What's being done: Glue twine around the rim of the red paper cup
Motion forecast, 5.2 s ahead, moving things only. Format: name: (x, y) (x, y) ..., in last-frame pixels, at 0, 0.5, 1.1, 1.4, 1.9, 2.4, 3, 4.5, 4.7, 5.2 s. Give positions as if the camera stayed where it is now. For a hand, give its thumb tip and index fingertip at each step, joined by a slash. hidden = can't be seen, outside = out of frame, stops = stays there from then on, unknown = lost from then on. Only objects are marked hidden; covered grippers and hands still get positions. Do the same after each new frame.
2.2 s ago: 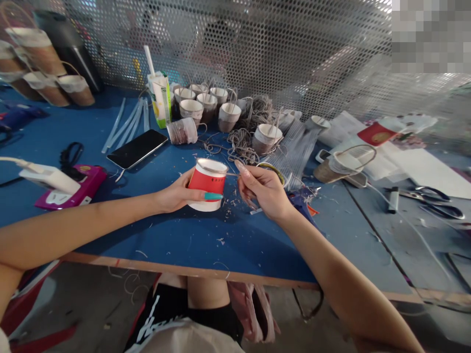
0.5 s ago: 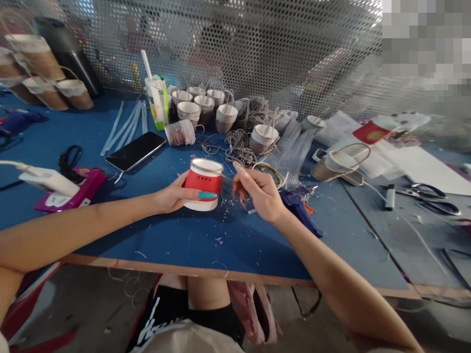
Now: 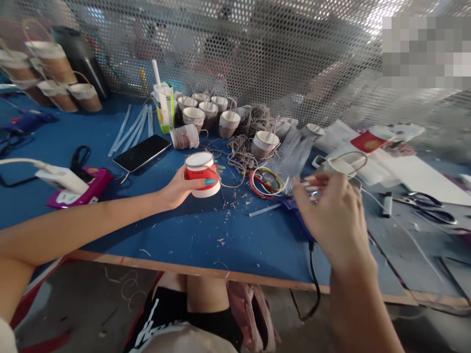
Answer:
red paper cup: (202, 176) (201, 176) (204, 176) (205, 179) (208, 180) stops
blue hot glue gun: (296, 210) (297, 209) (293, 176) (273, 189) (270, 190) (269, 193) (271, 193) (274, 193) stops
left hand: (212, 183)/(213, 164) (211, 186)/(212, 166) (214, 185)/(214, 169) (214, 188)/(212, 173) (213, 193)/(212, 170) (216, 197)/(212, 170) (216, 196)/(211, 171) (212, 199)/(213, 171) (212, 198)/(214, 172) (211, 198)/(216, 175)
right hand: (293, 180)/(305, 179) (293, 217)/(302, 214) (261, 181)/(268, 199) (244, 193)/(252, 215) (240, 193)/(252, 219) (237, 197)/(254, 220) (239, 198)/(255, 219) (240, 199)/(257, 221) stops

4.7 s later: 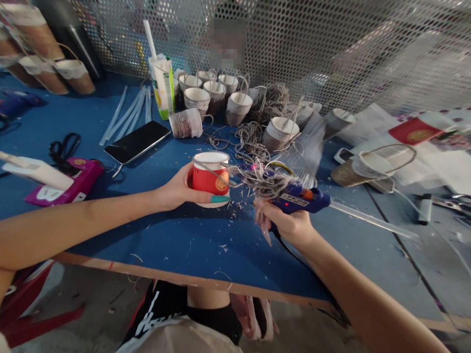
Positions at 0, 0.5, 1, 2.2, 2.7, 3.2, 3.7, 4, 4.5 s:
red paper cup: (210, 179) (211, 181) (210, 181) (211, 184) (208, 184) (206, 174) (208, 167) (208, 166) (211, 170)
blue hot glue gun: (297, 200) (299, 201) (298, 201) (300, 200) (299, 199) (300, 187) (299, 213) (301, 211) (306, 204)
twine strand: (221, 176) (218, 177) (216, 180) (211, 188) (210, 192) (234, 171) (232, 169) (232, 169) (230, 172)
left hand: (215, 200)/(219, 166) (214, 200)/(221, 171) (213, 199)/(221, 170) (211, 202)/(222, 173) (210, 204)/(224, 178) (218, 193)/(216, 167) (219, 192)/(208, 153) (223, 192)/(211, 155) (224, 194)/(213, 162)
right hand: (250, 202)/(269, 229) (251, 203)/(269, 227) (251, 203)/(267, 225) (254, 202)/(265, 222) (257, 203)/(265, 221) (266, 186)/(277, 197) (290, 215)/(325, 207) (235, 202)/(249, 173) (237, 181)/(239, 186)

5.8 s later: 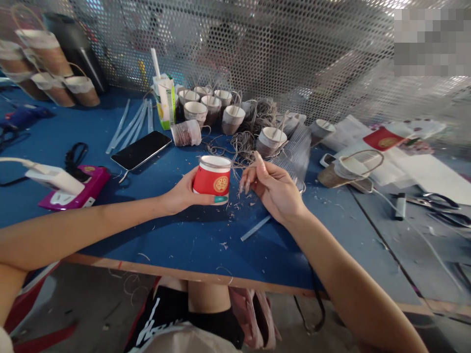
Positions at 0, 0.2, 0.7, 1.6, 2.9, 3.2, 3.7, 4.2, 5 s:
red paper cup: (212, 179) (211, 175) (209, 173) (212, 182) (217, 197) (218, 197) (213, 195) (211, 181) (204, 169)
blue hot glue gun: (299, 211) (299, 211) (299, 211) (299, 211) (299, 211) (299, 211) (299, 211) (291, 214) (284, 217)
twine strand: (238, 168) (237, 166) (237, 165) (237, 171) (241, 179) (240, 180) (236, 182) (236, 181) (223, 180)
left hand: (219, 201)/(216, 172) (222, 195)/(212, 169) (220, 192)/(208, 168) (215, 204)/(216, 175) (208, 217)/(225, 191) (207, 214)/(223, 187) (209, 215)/(224, 193) (215, 200)/(220, 174) (207, 174)/(213, 150)
right hand: (256, 159)/(252, 182) (263, 161)/(254, 186) (264, 164)/(251, 188) (257, 162)/(248, 186) (248, 165)/(246, 196) (249, 169)/(247, 200) (244, 173)/(243, 200) (251, 185)/(244, 199) (272, 223)/(293, 198)

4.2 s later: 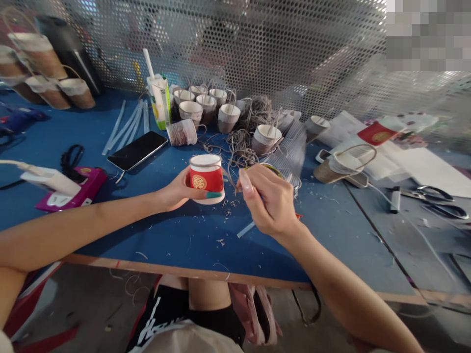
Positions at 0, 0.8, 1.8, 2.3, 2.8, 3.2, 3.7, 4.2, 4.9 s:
red paper cup: (206, 179) (199, 167) (209, 179) (210, 183) (211, 184) (210, 183) (208, 182) stops
blue hot glue gun: (285, 209) (280, 213) (293, 175) (281, 188) stops
twine strand: (230, 177) (218, 177) (228, 172) (219, 176) (219, 177) (217, 177) (213, 175) (211, 175) (209, 175)
left hand: (210, 197)/(215, 172) (202, 172)/(208, 149) (211, 190)/(213, 172) (214, 196)/(213, 174) (214, 196)/(214, 173) (213, 196)/(214, 173) (210, 194)/(211, 172) (207, 192)/(212, 171) (204, 191)/(213, 174)
right hand: (243, 181)/(238, 195) (268, 219)/(289, 194) (265, 176)/(259, 193) (247, 192)/(261, 216) (246, 191)/(259, 216) (247, 192)/(260, 216) (247, 193)/(262, 215) (248, 193)/(263, 216) (251, 194)/(263, 211)

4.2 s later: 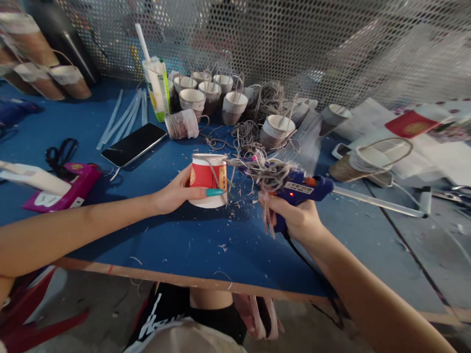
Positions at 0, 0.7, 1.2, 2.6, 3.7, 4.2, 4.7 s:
blue hot glue gun: (299, 190) (298, 188) (297, 187) (308, 211) stops
twine strand: (213, 173) (211, 172) (209, 174) (229, 171) (235, 168) (241, 167) (242, 172)
left hand: (208, 192)/(214, 168) (205, 191)/(215, 172) (205, 193)/(218, 173) (217, 199)/(210, 163) (211, 209)/(216, 169) (210, 214)/(218, 174) (214, 209)/(217, 169)
right hand: (255, 194)/(272, 222) (258, 195)/(272, 216) (257, 194)/(270, 215) (240, 174)/(252, 196) (246, 165)/(247, 196) (257, 159)/(250, 187) (267, 164)/(255, 192)

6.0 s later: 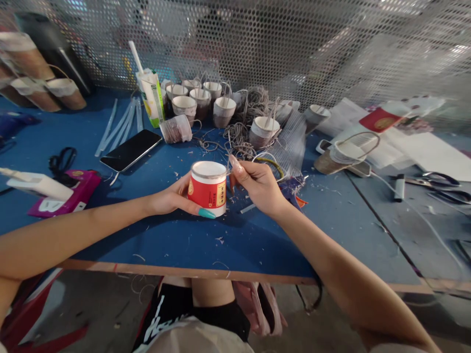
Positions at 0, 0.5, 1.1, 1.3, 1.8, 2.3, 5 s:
red paper cup: (208, 189) (207, 188) (206, 182) (206, 177) (194, 170) (198, 174) (204, 177)
blue hot glue gun: (291, 193) (291, 193) (291, 193) (291, 193) (291, 193) (271, 196) hidden
twine strand: (229, 175) (229, 174) (228, 171) (231, 166) (209, 161) stops
left hand: (203, 214)/(217, 187) (201, 211)/(218, 187) (205, 199)/(213, 172) (202, 191)/(211, 166) (201, 185)/(206, 160) (203, 190)/(210, 167) (211, 186)/(204, 164)
right hand: (232, 162)/(235, 187) (242, 156)/(238, 185) (240, 153)/(232, 176) (241, 155)/(240, 171) (287, 205)/(316, 194) (250, 190)/(270, 168) unknown

